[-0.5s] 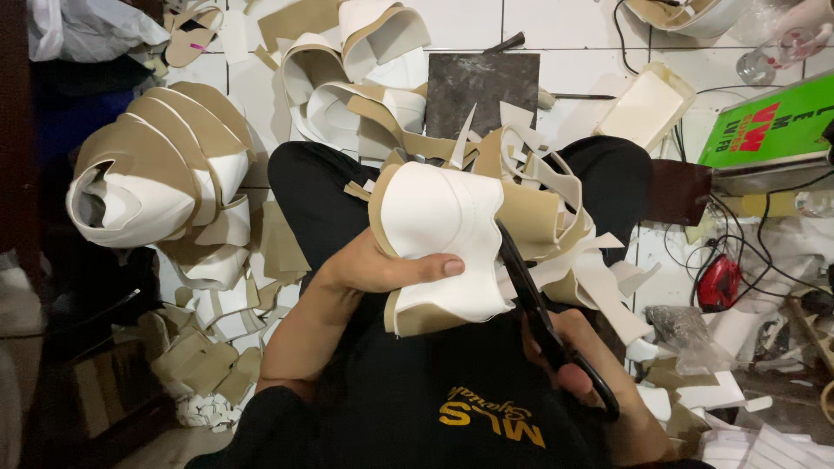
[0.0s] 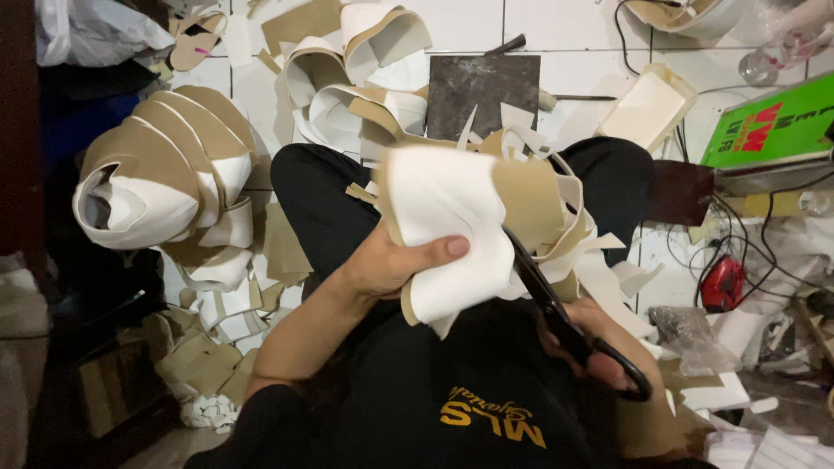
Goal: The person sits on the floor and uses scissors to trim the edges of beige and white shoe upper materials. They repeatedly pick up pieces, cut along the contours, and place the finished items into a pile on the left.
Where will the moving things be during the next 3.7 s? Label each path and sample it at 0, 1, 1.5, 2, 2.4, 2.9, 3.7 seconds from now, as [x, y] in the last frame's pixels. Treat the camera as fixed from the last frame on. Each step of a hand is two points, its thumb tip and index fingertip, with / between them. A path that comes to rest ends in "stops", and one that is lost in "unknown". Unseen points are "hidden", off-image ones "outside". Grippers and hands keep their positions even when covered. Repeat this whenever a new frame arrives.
beige and white shoe upper: [450, 228] [475, 246] [456, 214] [450, 189] [458, 227] [430, 195] [429, 206]
black scissors: [558, 317] [547, 306] [550, 314] [543, 301] [553, 308] [555, 312] [546, 307]
left hand: [462, 256]/[477, 219] [490, 255]/[495, 233] [422, 232]/[452, 196] [476, 256]/[474, 207] [430, 272]/[462, 229] [457, 246]/[462, 203] [474, 256]/[478, 219]
right hand: [609, 374]/[569, 361] [582, 377]/[520, 355] [600, 380]/[566, 364] [581, 365]/[529, 335] [597, 383]/[536, 341] [592, 374]/[521, 330] [587, 373]/[512, 318]

